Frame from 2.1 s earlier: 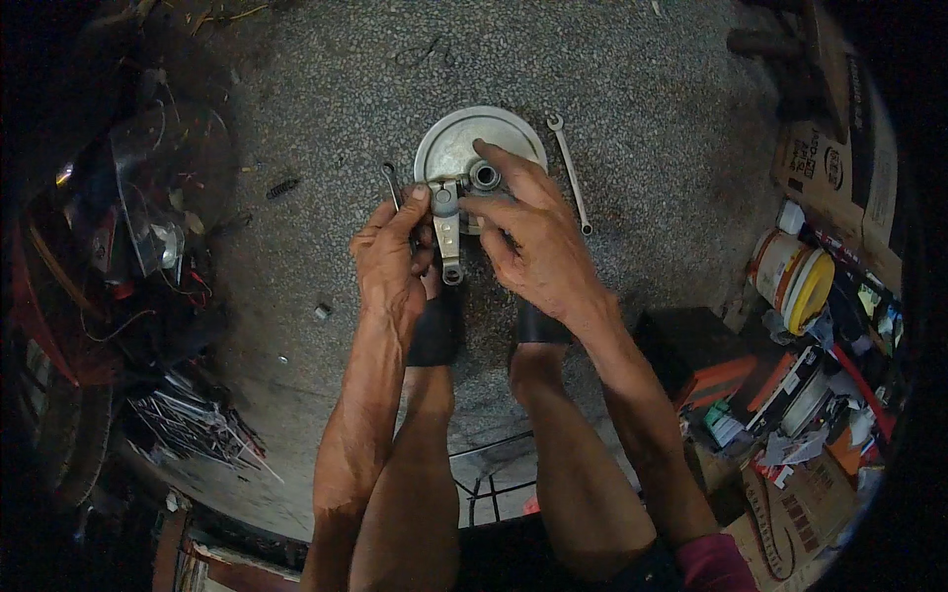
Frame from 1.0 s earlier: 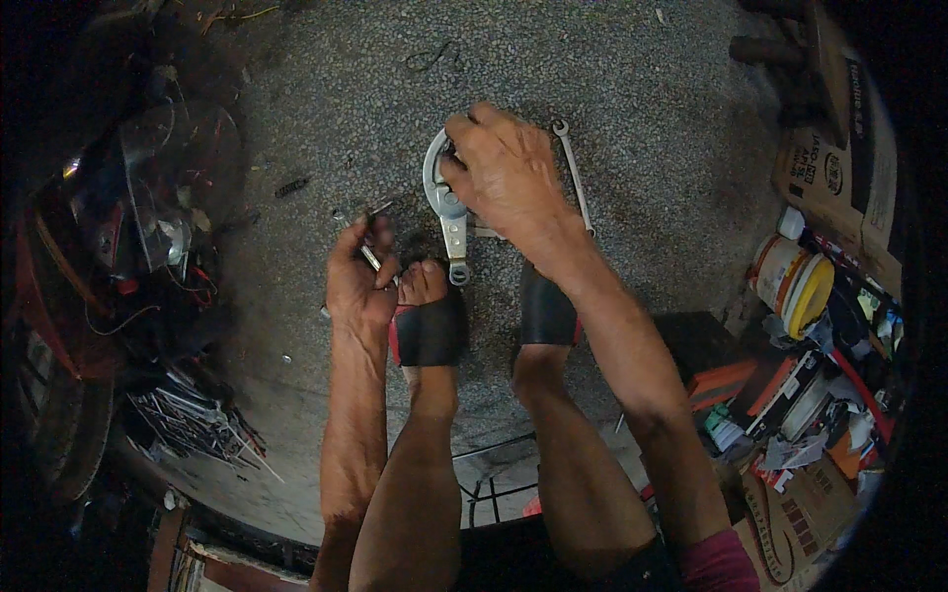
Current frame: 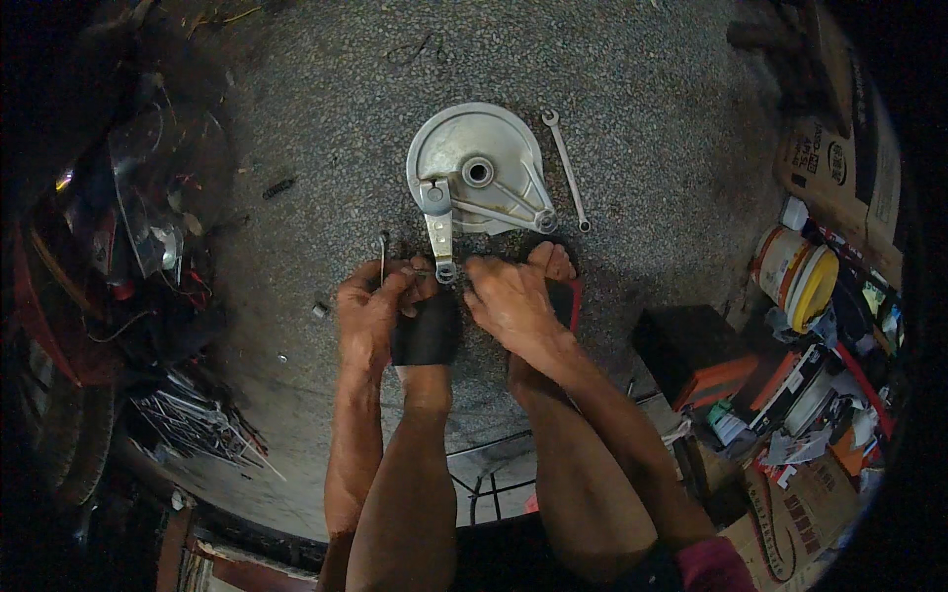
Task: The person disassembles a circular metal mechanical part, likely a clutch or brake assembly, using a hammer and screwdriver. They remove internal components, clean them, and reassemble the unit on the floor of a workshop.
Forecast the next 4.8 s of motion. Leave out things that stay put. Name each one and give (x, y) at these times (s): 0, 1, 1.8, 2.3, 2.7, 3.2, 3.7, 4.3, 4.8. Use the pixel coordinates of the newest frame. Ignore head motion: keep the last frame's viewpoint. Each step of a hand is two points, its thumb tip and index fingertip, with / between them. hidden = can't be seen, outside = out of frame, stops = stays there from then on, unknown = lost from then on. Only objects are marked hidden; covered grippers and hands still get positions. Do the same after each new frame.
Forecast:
short combination wrench: (384, 259) (422, 257) (455, 265) (455, 265) hidden hidden hidden hidden hidden
left hand: (406, 270)/(411, 266) (421, 278)/(432, 266) (405, 268)/(408, 266) unknown
right hand: (474, 293)/(476, 274) (500, 232)/(500, 228) (524, 161)/(524, 198) unknown

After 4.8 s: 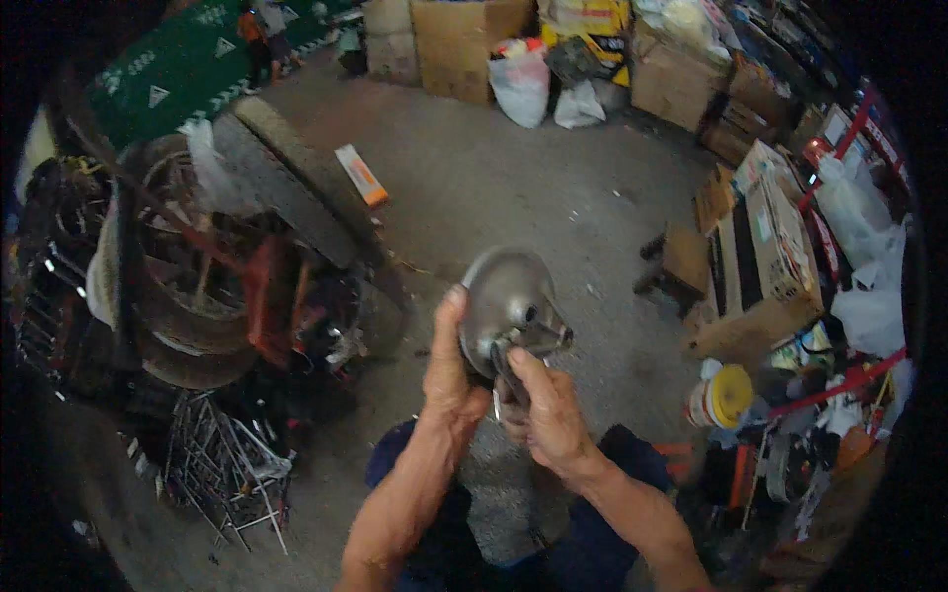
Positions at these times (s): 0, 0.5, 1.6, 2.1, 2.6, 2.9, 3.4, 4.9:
round silver drum brake plate: (508, 306) (504, 302) (488, 299) (489, 298) stops
metal brake lever arm: (508, 374) (507, 363) (495, 363) (496, 362) (496, 364) (498, 365) (485, 367) (514, 353)
left hand: (445, 288)/(495, 287) (437, 280)/(496, 278) (410, 279)/(472, 268) (411, 278)/(478, 268) (410, 279)/(472, 270) (408, 279)/(476, 269) (410, 280)/(472, 271) (434, 289)/(485, 277)
right hand: (521, 344)/(500, 395) (512, 361)/(490, 397) (504, 376)/(490, 411) (504, 377)/(483, 411) (498, 379)/(474, 389) (504, 382)/(484, 396) (491, 384)/(470, 408) (492, 361)/(512, 338)

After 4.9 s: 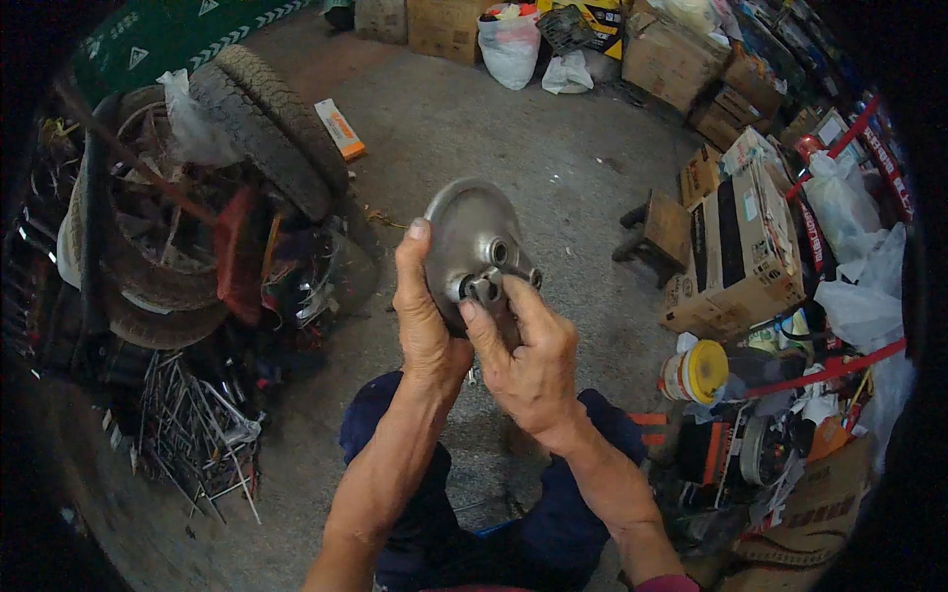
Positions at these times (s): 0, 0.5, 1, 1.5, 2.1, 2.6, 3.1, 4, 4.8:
round silver drum brake plate: (474, 244) (468, 244) (468, 245) (460, 247) (460, 246) (460, 257) (482, 271) (495, 263) (553, 255)
metal brake lever arm: (492, 302) (487, 294) (484, 298) (485, 299) (479, 304) (618, 238) (571, 265) hidden (611, 278)
small metal washer with pointer tab: hidden hidden hidden hidden hidden (428, 290) (433, 287) (434, 268) (478, 257)
left hand: (411, 224)/(464, 220) (404, 224)/(455, 222) (398, 222)/(453, 214) (393, 224)/(449, 218) (388, 222)/(450, 213) (367, 230)/(453, 218) (385, 233)/(475, 236) (368, 227)/(458, 240) (474, 274)/(468, 274)
right hand: (470, 306)/(491, 283) (470, 306)/(481, 271) (462, 308)/(477, 271) (460, 308)/(475, 268) (461, 314)/(475, 274) (607, 239)/(602, 256) (554, 265)/(547, 288) (535, 310)/(526, 299) (562, 307)/(573, 277)

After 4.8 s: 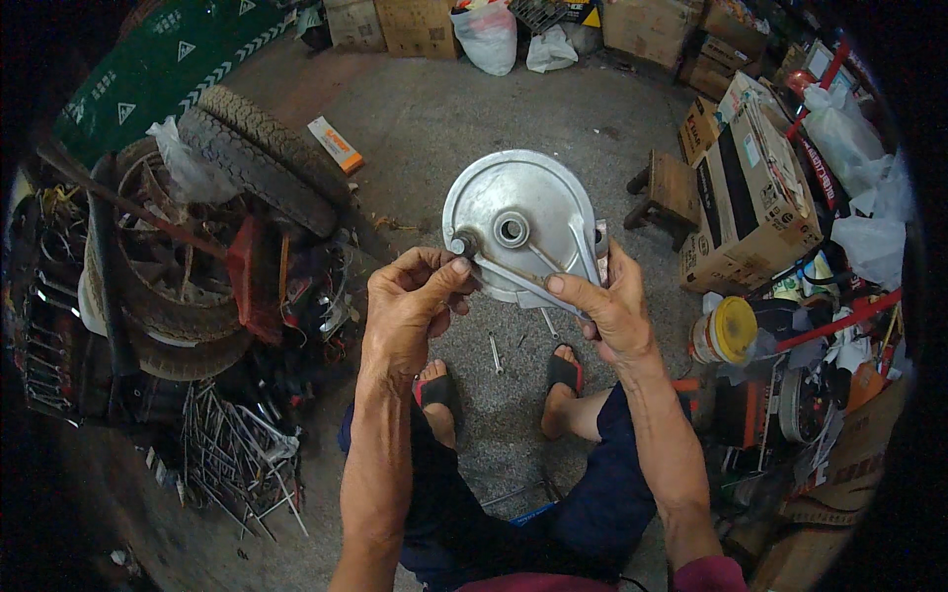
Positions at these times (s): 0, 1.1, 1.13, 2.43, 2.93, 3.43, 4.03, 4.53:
round silver drum brake plate: (518, 228) (510, 234) (510, 235) (506, 321) (502, 324) stops
metal brake lever arm: (601, 244) (586, 258) (586, 258) hidden hidden (535, 347) (563, 328) hidden
small metal washer with pointer tab: (464, 244) (445, 236) (445, 237) hidden hidden hidden hidden hidden
left hand: (461, 261)/(459, 262) (431, 253)/(436, 256) (426, 252)/(434, 253) (325, 290)/(340, 296) (372, 287)/(387, 297) (474, 338)/(476, 344) (515, 376)/(508, 370) (284, 425)/(286, 431)
right hand: (553, 281)/(565, 250) (543, 280)/(550, 263) (543, 280)/(550, 264) (510, 335)/(518, 337) (547, 349)/(555, 351) (527, 341)/(513, 348) (537, 342)/(531, 348) (539, 389)/(539, 397)

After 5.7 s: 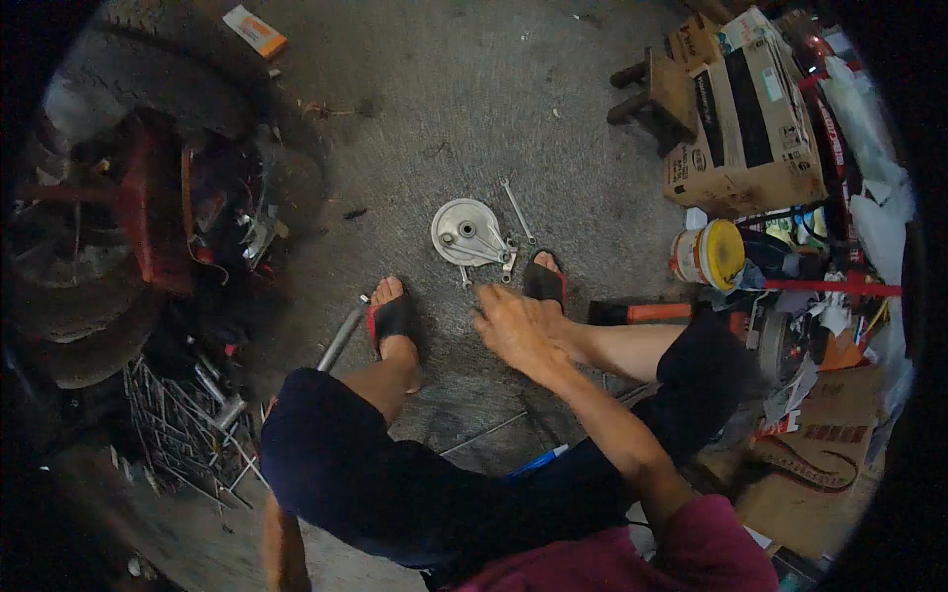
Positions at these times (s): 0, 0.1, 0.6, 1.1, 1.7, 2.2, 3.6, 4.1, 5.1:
round silver drum brake plate: (467, 232) (467, 232) (467, 232) (467, 232) (467, 232) (467, 232) (457, 335) stops
steel claw hammer: (341, 340) (338, 330) (484, 274) (486, 273) (458, 271) (529, 308) (497, 336) (486, 342) (476, 345)
left hand: (315, 411)/(314, 401) (292, 370)/(295, 357) (485, 390)/(516, 367) (502, 414)/(501, 394) (471, 419)/(467, 394) (479, 305)/(461, 308) (451, 348)/(426, 320) (445, 350)/(426, 327) (451, 348)/(432, 328)
right hand: (471, 318)/(477, 295) (437, 313)/(442, 276) (466, 319)/(465, 311) (477, 294)/(491, 299) (461, 290)/(479, 281) (513, 324)/(519, 331) (487, 355)/(501, 359) (479, 362)/(495, 361) (475, 366)/(491, 362)

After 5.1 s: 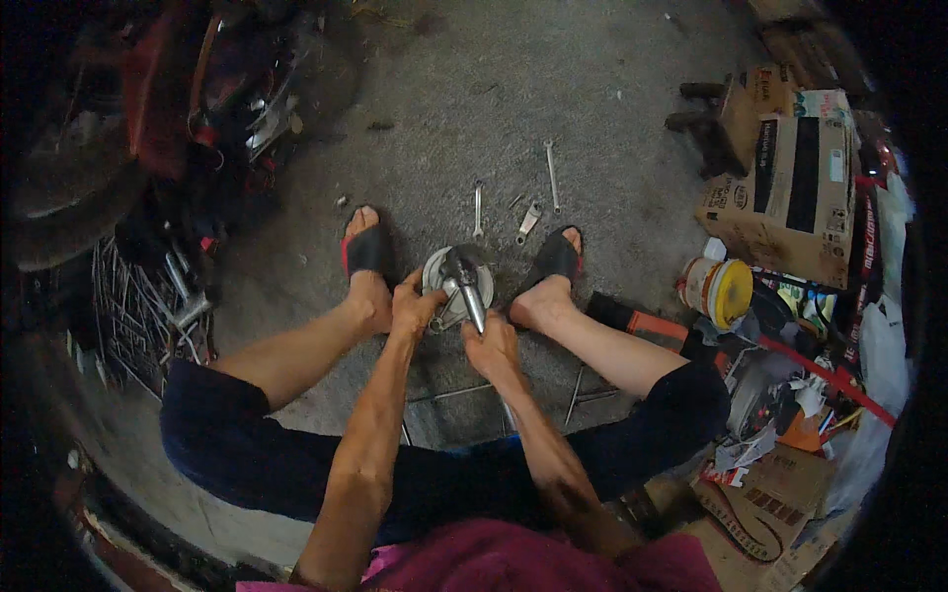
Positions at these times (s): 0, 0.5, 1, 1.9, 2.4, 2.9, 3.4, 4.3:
round silver drum brake plate: (453, 281) (455, 287) (456, 294) (447, 292) (484, 282) (468, 282) (437, 300) (437, 300)
steel claw hammer: (472, 302) (492, 298) (532, 302) (509, 278) (428, 165) (353, 160) stops
left hand: (443, 296)/(427, 269) (446, 300)/(429, 270) (451, 308)/(431, 271) (438, 306)/(414, 280) (467, 308)/(443, 282) (496, 291)/(468, 273) (401, 355)/(372, 300) (191, 342)/(183, 348)
right hand: (465, 323)/(481, 323) (481, 319)/(494, 321) (513, 317)/(516, 327) (495, 297)/(506, 304) (417, 164)/(419, 162) (352, 179)/(354, 174) (611, 264)/(620, 256) (642, 332)/(651, 323)

